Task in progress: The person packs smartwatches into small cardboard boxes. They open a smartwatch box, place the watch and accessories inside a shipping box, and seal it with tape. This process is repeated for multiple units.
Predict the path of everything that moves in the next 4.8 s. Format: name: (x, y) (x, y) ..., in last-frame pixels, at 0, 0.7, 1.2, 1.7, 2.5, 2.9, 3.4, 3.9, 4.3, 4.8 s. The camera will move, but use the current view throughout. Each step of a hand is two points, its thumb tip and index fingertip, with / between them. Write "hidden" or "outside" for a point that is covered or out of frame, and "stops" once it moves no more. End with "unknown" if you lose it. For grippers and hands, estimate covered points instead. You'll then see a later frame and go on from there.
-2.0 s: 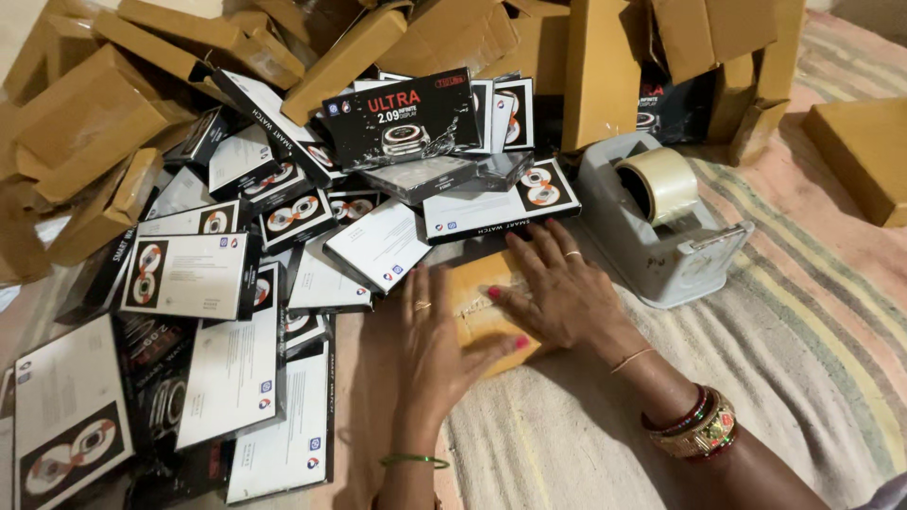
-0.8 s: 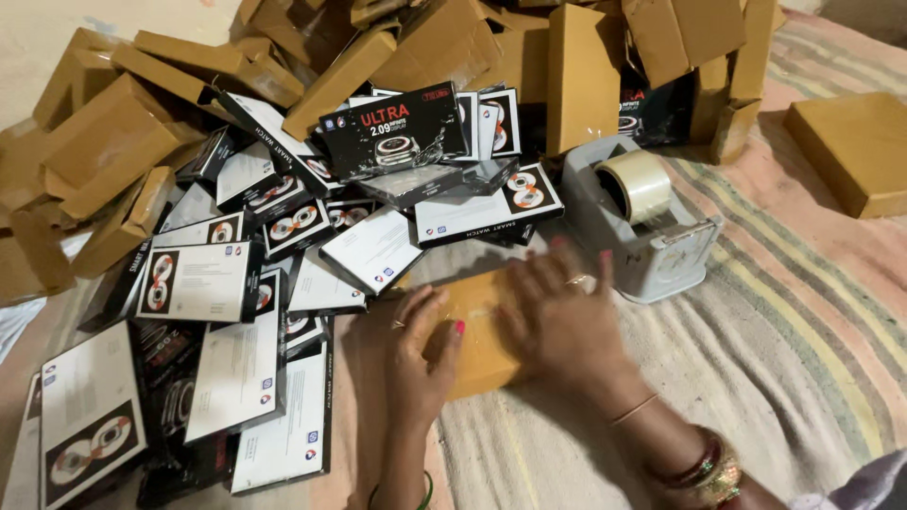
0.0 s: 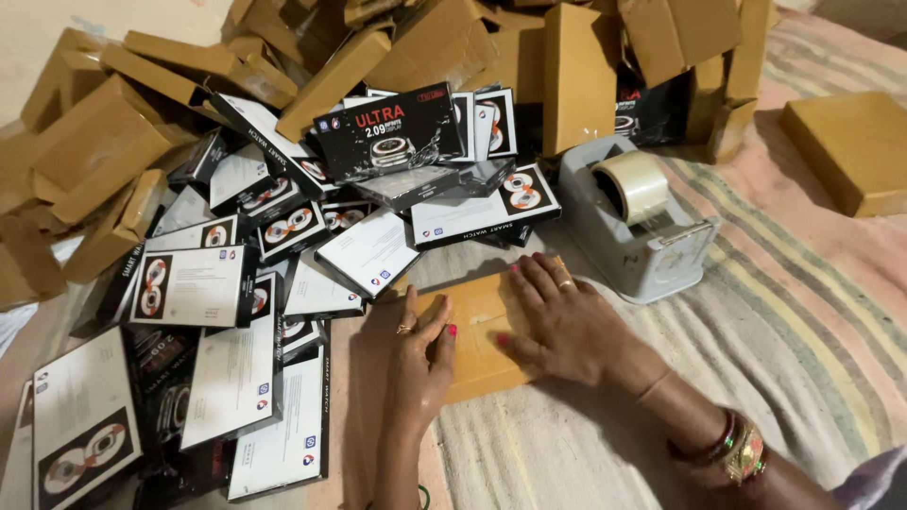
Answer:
taped brown cardboard box: (485, 331) (678, 316) (798, 196) (825, 146) (841, 165) stops
brown cardboard box with open end flap: (743, 78) (743, 78) (743, 78) (743, 78) (753, 73) (768, 90) (763, 132) stops
black smartwatch box lid: hidden hidden hidden hidden hidden hidden hidden (388, 327) (470, 318) (486, 306)
white smartwatch box tray: (368, 254) (368, 254) (368, 254) (368, 254) (368, 254) (368, 254) (366, 261) (371, 369) (456, 358) (475, 319)
left hand: (451, 333)/(449, 301) (403, 334)/(410, 293) (418, 330)/(421, 303) (430, 332)/(431, 306) (447, 334)/(448, 311) (393, 302)/(401, 301) (372, 296)/(389, 299) (291, 393)/(288, 369) (362, 347)/(374, 315) (480, 345)/(456, 292)
right hand: (503, 338)/(519, 263) (714, 422)/(751, 285) (798, 238)/(863, 193) (801, 183)/(897, 142) (741, 116)/(762, 89) (771, 145)/(782, 132) (662, 230)/(675, 216) (533, 368)/(500, 322) (545, 368)/(485, 369) (527, 367)/(507, 301)

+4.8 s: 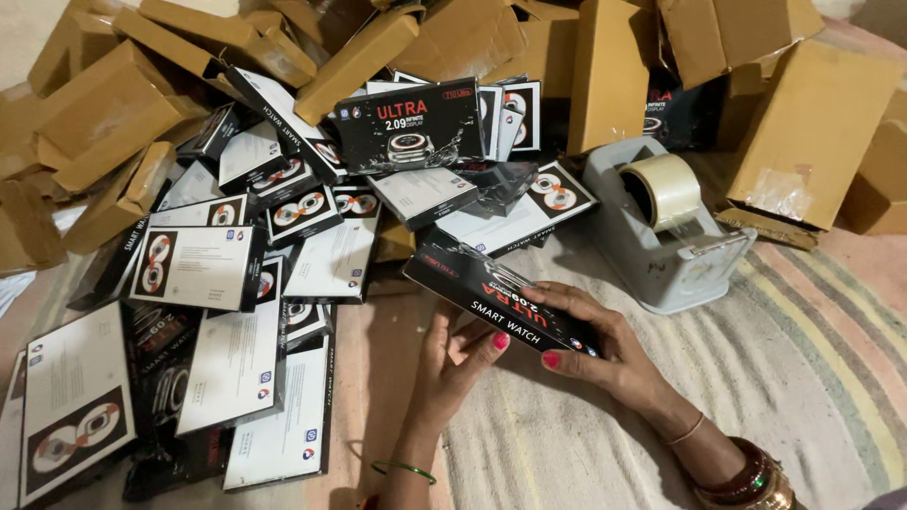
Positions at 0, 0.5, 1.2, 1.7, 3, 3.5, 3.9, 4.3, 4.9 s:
black smartwatch box lid: (503, 297) (497, 301) (493, 282) (444, 298) (572, 197) (574, 216) stops
white smartwatch box tray: (496, 312) (490, 316) (468, 332) (431, 337) (480, 278) (392, 306) (416, 310) (417, 310) (409, 324)
black ribbed watch strap: hidden hidden (469, 331) (438, 334) hidden (536, 335) (474, 309) (418, 286) (387, 320)
left hand: (499, 339)/(474, 282) (494, 342)/(476, 298) (470, 347)/(484, 316) (441, 315)/(456, 285) (528, 274)/(452, 200) (365, 284)/(382, 238) (360, 276)/(404, 234) (353, 281)/(384, 252) (348, 271)/(402, 245)
right hand: (548, 364)/(529, 295) (539, 371)/(523, 304) (555, 336)/(526, 290) (549, 346)/(547, 273) (590, 275)/(648, 214) (556, 342)/(559, 322) (576, 289)/(570, 277) (430, 284)/(436, 274) (511, 297)/(508, 284)

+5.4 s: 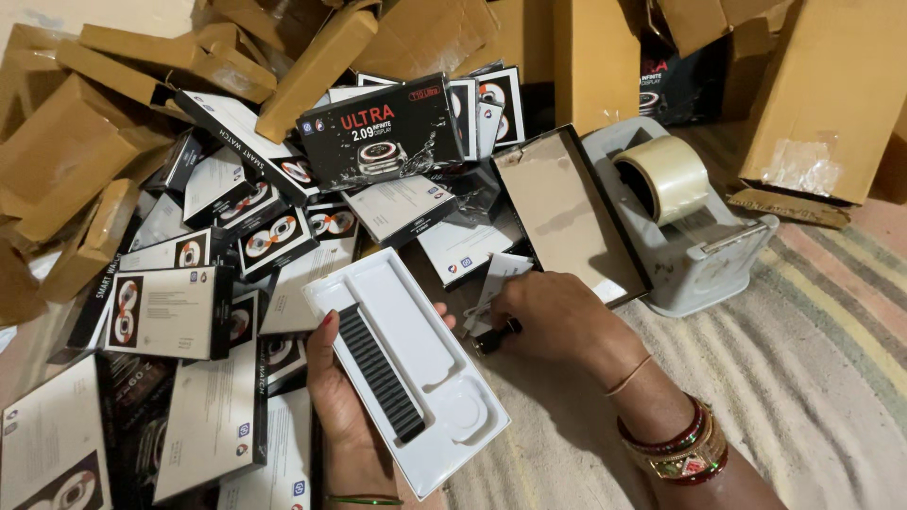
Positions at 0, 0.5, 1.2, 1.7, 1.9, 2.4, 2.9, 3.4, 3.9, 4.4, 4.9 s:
white smartwatch box tray: (407, 368) (411, 365) (435, 365) (386, 369) (390, 369) (427, 370) (369, 369) (311, 385) (402, 371) (414, 379) (348, 374)
black ribbed watch strap: (380, 371) (384, 370) (410, 380) (364, 390) (370, 393) (413, 389) (354, 393) (296, 406) (382, 393) (392, 399) (334, 396)
black watch strap with buckle: (493, 337) (497, 282) (394, 359) (346, 373) (352, 374) (398, 368) (335, 377) (275, 397) (364, 376) (377, 380) (315, 385)
white charging cable: (475, 320) (475, 320) (479, 316) (482, 314) (497, 327) (414, 316) (389, 341) (335, 350) (418, 347) (440, 367) (325, 325)
white paper leaflet: (500, 283) (500, 283) (500, 283) (500, 283) (500, 283) (500, 283) (498, 300) (484, 200) (421, 289) (378, 321) (394, 361)
smartwatch body: hidden hidden hidden hidden hidden hidden hidden (431, 362) (437, 337) (442, 312) (447, 288)
left hand: (324, 315)/(394, 278) (326, 316)/(396, 279) (339, 312)/(380, 289) (276, 330)/(361, 273) (281, 329)/(368, 275) (334, 315)/(366, 297) (263, 338)/(341, 277) (196, 363)/(271, 288) (289, 330)/(341, 291) (312, 326)/(356, 294) (241, 351)/(282, 312)
right hand: (515, 340)/(508, 326) (503, 285)/(501, 280) (451, 296)/(443, 297) (502, 329)/(499, 301) (492, 320)/(504, 311) (430, 324)/(447, 329) (498, 285)/(505, 219) (544, 199)/(554, 195) (454, 318)/(461, 308) (419, 367)/(409, 354) (452, 313)/(439, 299)

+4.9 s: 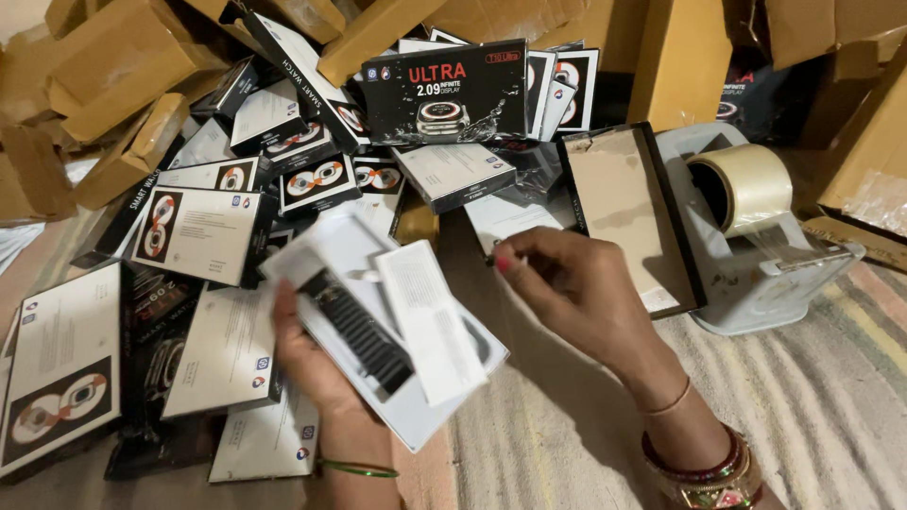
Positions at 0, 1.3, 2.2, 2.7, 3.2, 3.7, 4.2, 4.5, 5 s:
black smartwatch box lid: (629, 220) (629, 220) (629, 220) (629, 220) (629, 220) (629, 220) (629, 220) (629, 220) (607, 174)
white smartwatch box tray: (383, 326) (449, 339) (447, 339) (447, 339) (443, 336) (453, 329) (441, 329) stops
black ribbed watch strap: (366, 344) (423, 356) (424, 355) (422, 356) (438, 369) (454, 383) (444, 388) (446, 389) (450, 374)
black watch strap with buckle: (351, 329) (411, 333) (411, 334) (410, 334) (378, 311) hidden hidden hidden hidden
white charging cable: (366, 275) (434, 282) (433, 283) (430, 284) (443, 298) (444, 283) (431, 282) (434, 282) hidden
white paper leaflet: (429, 322) (508, 344) (494, 346) (487, 347) (402, 319) (402, 319) (385, 324) (393, 329) (391, 338)
smartwatch body: (496, 258) (613, 255) (528, 240) (551, 238) (541, 263) (513, 305) (511, 370) (512, 363) (509, 352)
left hand: (285, 281)/(329, 253) (352, 274)/(400, 248) (349, 276)/(392, 256) (346, 276)/(390, 255) (345, 283)/(424, 246) (369, 274)/(409, 247) (355, 284)/(424, 247) (357, 281)/(421, 246) (360, 277)/(428, 243)
right hand: (499, 282)/(486, 268) (650, 175)/(559, 207) (527, 256)/(541, 229) (553, 227)/(556, 190) (547, 230)/(522, 228) (517, 288)/(509, 265) (500, 352)/(485, 337) (543, 270)/(550, 246) (609, 231)/(633, 172)

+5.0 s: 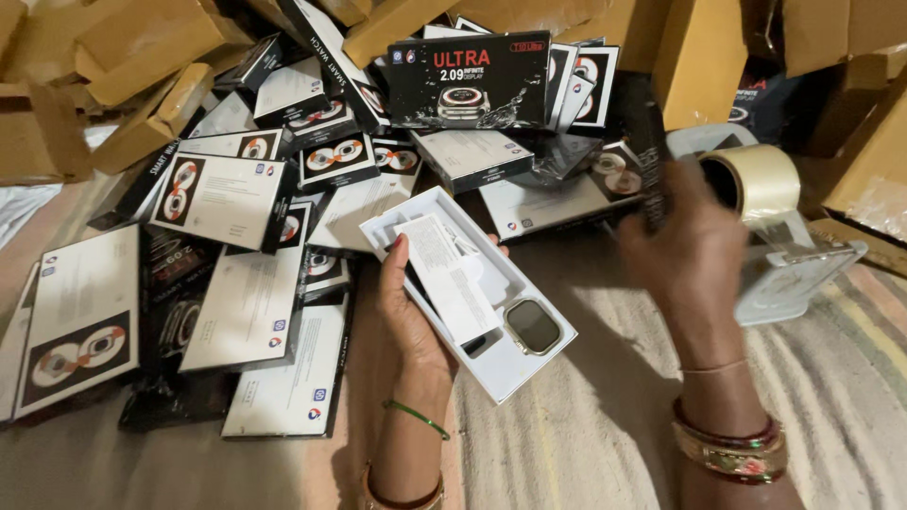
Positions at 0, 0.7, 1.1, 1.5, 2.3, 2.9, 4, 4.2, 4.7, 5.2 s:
brown cardboard box with open end flap: (872, 170) (872, 170) (872, 170) (872, 170) (872, 170) (872, 170) outside outside (443, 335) (442, 338)
black smartwatch box lid: (645, 156) (484, 297) (469, 299) (465, 295) (594, 275) (620, 332) (603, 303) (603, 310) (654, 319) (747, 295)
left hand: (396, 242)/(460, 217) (386, 242)/(440, 220) (373, 248)/(432, 217) (380, 245)/(436, 216) (514, 256)/(541, 266) (516, 250)/(509, 272) outside (900, 126)/(836, 125) (530, 408)/(518, 416) (538, 428)/(548, 310)
right hand: (637, 216)/(666, 160) (500, 288)/(505, 216) (472, 378)/(506, 231) (492, 394)/(503, 234) (675, 290)/(674, 258) (708, 333)/(704, 309) (674, 310)/(674, 287) (686, 318)/(688, 290) (739, 322)/(741, 302) (865, 348)/(872, 327)

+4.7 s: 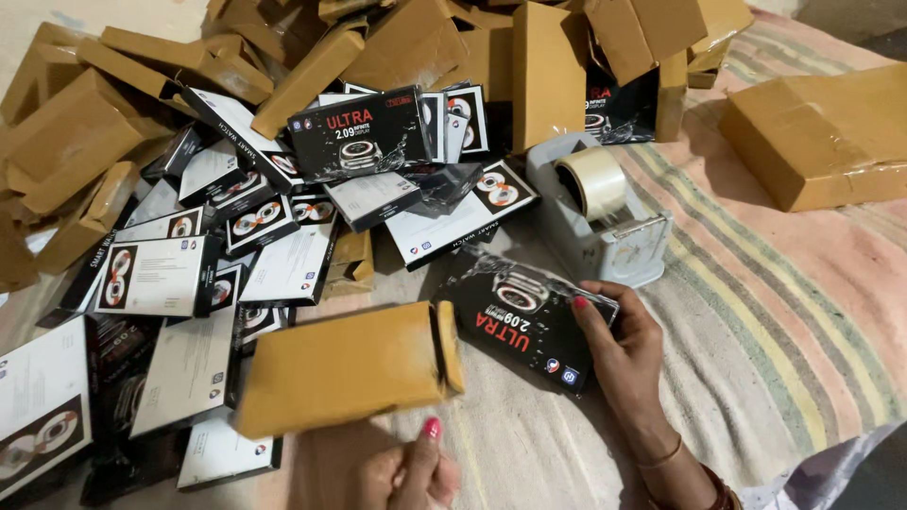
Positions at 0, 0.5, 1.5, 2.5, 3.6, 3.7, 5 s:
brown cardboard box with open end flap: (347, 368) (350, 371) (407, 382) (399, 383) (394, 382) (393, 383) (387, 389)
black smartwatch box lid: (524, 315) (585, 280) (579, 306) (570, 296) (561, 303) (562, 306) (479, 352)
left hand: (427, 415)/(422, 424) (441, 431)/(442, 326) (519, 370)/(463, 297) (519, 386)/(460, 285) (511, 396)/(456, 284) (507, 406)/(460, 286) (484, 409)/(455, 303)
right hand: (583, 303)/(584, 286) (666, 304)/(669, 286) (653, 281)/(653, 256) (585, 237)/(583, 235) (583, 240)/(578, 238) (584, 247)/(578, 243) (487, 365)/(469, 336)

